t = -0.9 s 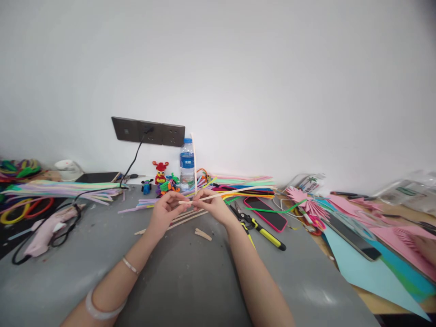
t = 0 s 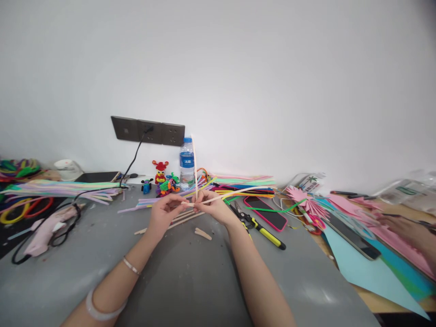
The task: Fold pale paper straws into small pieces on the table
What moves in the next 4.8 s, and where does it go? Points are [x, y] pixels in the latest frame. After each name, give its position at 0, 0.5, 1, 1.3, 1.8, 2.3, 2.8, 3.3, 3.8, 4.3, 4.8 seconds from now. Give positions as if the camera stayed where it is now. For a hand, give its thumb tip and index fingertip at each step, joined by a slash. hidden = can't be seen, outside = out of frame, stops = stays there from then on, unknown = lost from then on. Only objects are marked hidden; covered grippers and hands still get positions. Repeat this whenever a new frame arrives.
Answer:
pale pipe-cleaner straw: [196, 171] [200, 173] [201, 175] [200, 175] [202, 177] [204, 186] [206, 189] [204, 194] [206, 193] [202, 195] [192, 180]
pale pipe-cleaner straw: [228, 195] [226, 200] [225, 201] [224, 202] [221, 200] [209, 193] [213, 190] [206, 192] [209, 193] [209, 191] [201, 188]
left hand: [188, 204]/[185, 201] [184, 200]/[181, 199] [185, 200]/[181, 199] [184, 200]/[181, 199] [185, 201]/[182, 200] [186, 203]/[182, 202] [184, 201]/[181, 201] [186, 204]/[182, 203] [187, 206]/[183, 204] [181, 209]/[177, 207] [180, 204]/[177, 203]
right hand: [193, 206]/[200, 205] [195, 206]/[197, 203] [194, 207]/[196, 204] [194, 207]/[197, 205] [194, 209]/[196, 208] [195, 211]/[194, 212] [195, 208]/[195, 208] [196, 214]/[195, 214] [194, 217]/[194, 215] [210, 187]/[210, 172] [212, 180]/[202, 192]

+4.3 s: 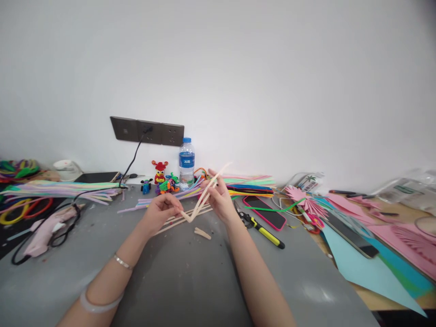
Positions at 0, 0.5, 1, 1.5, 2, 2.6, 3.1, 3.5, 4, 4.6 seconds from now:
pale pipe-cleaner straw: [202, 195] [191, 180] [200, 184] [198, 181] [191, 178] [190, 179] [195, 187] [193, 180] [180, 190] [179, 192]
pale pipe-cleaner straw: [208, 191] [200, 187] [201, 187] [200, 188] [198, 181] [197, 187] stops
pale pipe-cleaner straw: [176, 217] [176, 217] [176, 217] [176, 217] [176, 217] [180, 217] [230, 179] [219, 183] [217, 183] [229, 199]
left hand: [181, 209]/[176, 207] [179, 204]/[176, 202] [190, 214]/[190, 215] [189, 212]/[189, 213] [185, 206]/[183, 207] [180, 205]/[178, 206] [182, 208]/[180, 204] [184, 202]/[179, 203] [188, 205]/[183, 206] [190, 210]/[186, 207]
right hand: [209, 187]/[209, 172] [211, 180]/[202, 192] [197, 192]/[193, 199] [194, 194]/[193, 198] [194, 212]/[188, 212] [196, 213]/[193, 214] [221, 181]/[208, 181] [227, 176]/[219, 184] [212, 182]/[211, 182] [209, 188]/[209, 188]

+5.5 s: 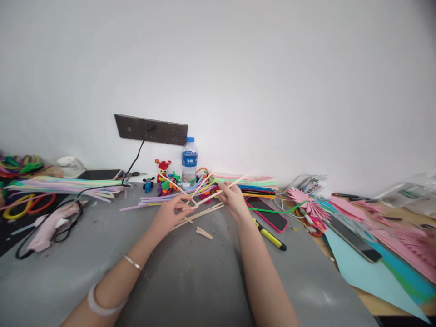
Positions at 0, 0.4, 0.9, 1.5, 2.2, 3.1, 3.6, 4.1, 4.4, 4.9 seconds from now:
pale pipe-cleaner straw: [181, 190] [180, 189] [181, 188] [183, 188] [185, 187] [187, 185] [187, 184] [189, 185] stops
pale pipe-cleaner straw: [223, 190] [217, 192] [215, 194] [219, 190] [219, 189] [224, 195] [223, 200] [222, 198] [222, 197] [214, 192]
left hand: [193, 209]/[192, 202] [194, 209]/[193, 204] [192, 207]/[192, 206] [190, 204]/[189, 202] [190, 204]/[190, 202] [189, 199]/[189, 198] [185, 197]/[185, 198] [188, 198]/[187, 200] [189, 200]/[187, 203] [190, 204]/[187, 206]
right hand: [218, 182]/[228, 188] [205, 188]/[216, 193] [204, 190]/[215, 194] [193, 200]/[196, 202] [193, 200]/[199, 202] [191, 199]/[198, 202] [190, 202]/[191, 201] [193, 204]/[192, 204] [194, 206]/[193, 205] [194, 210]/[194, 210]

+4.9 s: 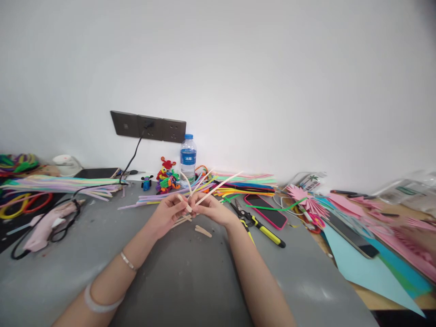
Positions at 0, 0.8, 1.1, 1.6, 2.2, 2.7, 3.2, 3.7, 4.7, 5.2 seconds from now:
pale pipe-cleaner straw: [189, 183] [191, 186] [194, 186] [195, 187] [196, 184] [199, 185] [195, 179] [192, 177] [180, 167] [169, 169]
pale pipe-cleaner straw: [213, 190] [211, 192] [210, 192] [210, 192] [208, 188] [214, 183] [200, 179] [195, 177] [190, 168] [198, 173]
left hand: [188, 202]/[185, 204] [189, 203]/[188, 201] [189, 206]/[188, 200] [191, 207]/[188, 208] [188, 199]/[187, 198] [187, 198]/[188, 201] [198, 216]/[195, 215] [189, 208]/[189, 209] [181, 199]/[182, 200] [182, 198]/[182, 197]
right hand: [192, 208]/[192, 208] [192, 213]/[191, 212] [192, 216]/[191, 215] [192, 217]/[192, 216] [193, 203]/[191, 204] [191, 199]/[191, 203] [201, 186]/[201, 178] [196, 190]/[192, 189] [182, 213]/[186, 215] [187, 218]/[185, 218]

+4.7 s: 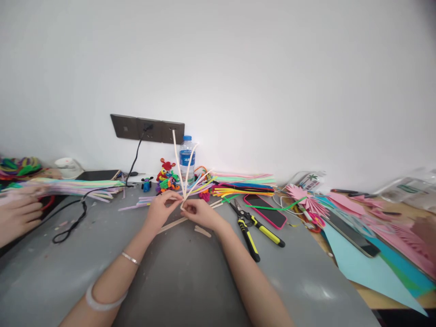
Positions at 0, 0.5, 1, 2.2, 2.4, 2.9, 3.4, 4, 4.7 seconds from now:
pale pipe-cleaner straw: [179, 168] [168, 170] [174, 188] [169, 188] [167, 193] [173, 190] [174, 190] [174, 188] [176, 181]
pale pipe-cleaner straw: [188, 169] [196, 174] stops
pale pipe-cleaner straw: [179, 222] [180, 222] [182, 222] [240, 186] [251, 187] [213, 188] [219, 192] [208, 187] [209, 187]
left hand: [180, 200]/[182, 201] [181, 198]/[182, 198] [185, 205]/[186, 197] [173, 189]/[171, 192] [172, 188]/[171, 190] [188, 203]/[183, 203] [189, 201]/[191, 204] [188, 203]/[193, 202] [184, 205]/[190, 201]
right hand: [181, 214]/[186, 215] [187, 219]/[184, 218] [192, 218]/[189, 219] [255, 177]/[232, 179] [258, 176]/[237, 180] [211, 181]/[215, 188] [192, 196]/[197, 197] [205, 184]/[204, 188] [196, 194]/[194, 195]

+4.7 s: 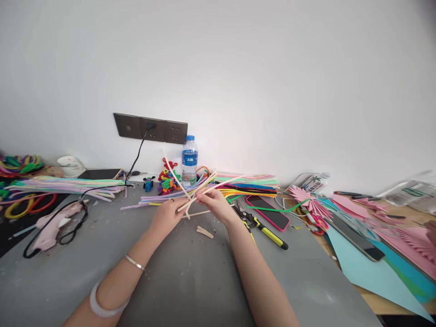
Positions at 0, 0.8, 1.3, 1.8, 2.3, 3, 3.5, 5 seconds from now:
pale pipe-cleaner straw: [178, 181] [170, 185] [179, 181] [179, 181] [176, 189] [173, 191] [173, 192] [180, 187]
pale pipe-cleaner straw: [213, 188] [215, 187] [208, 193] [205, 195] [209, 191] [214, 186] [214, 186] [217, 188]
right hand: [198, 194]/[197, 195] [211, 184]/[210, 194] [193, 202]/[191, 198] [192, 202]/[193, 203] [197, 193]/[198, 196] [196, 194]/[201, 196] [196, 196]/[200, 198] [196, 199]/[198, 199]

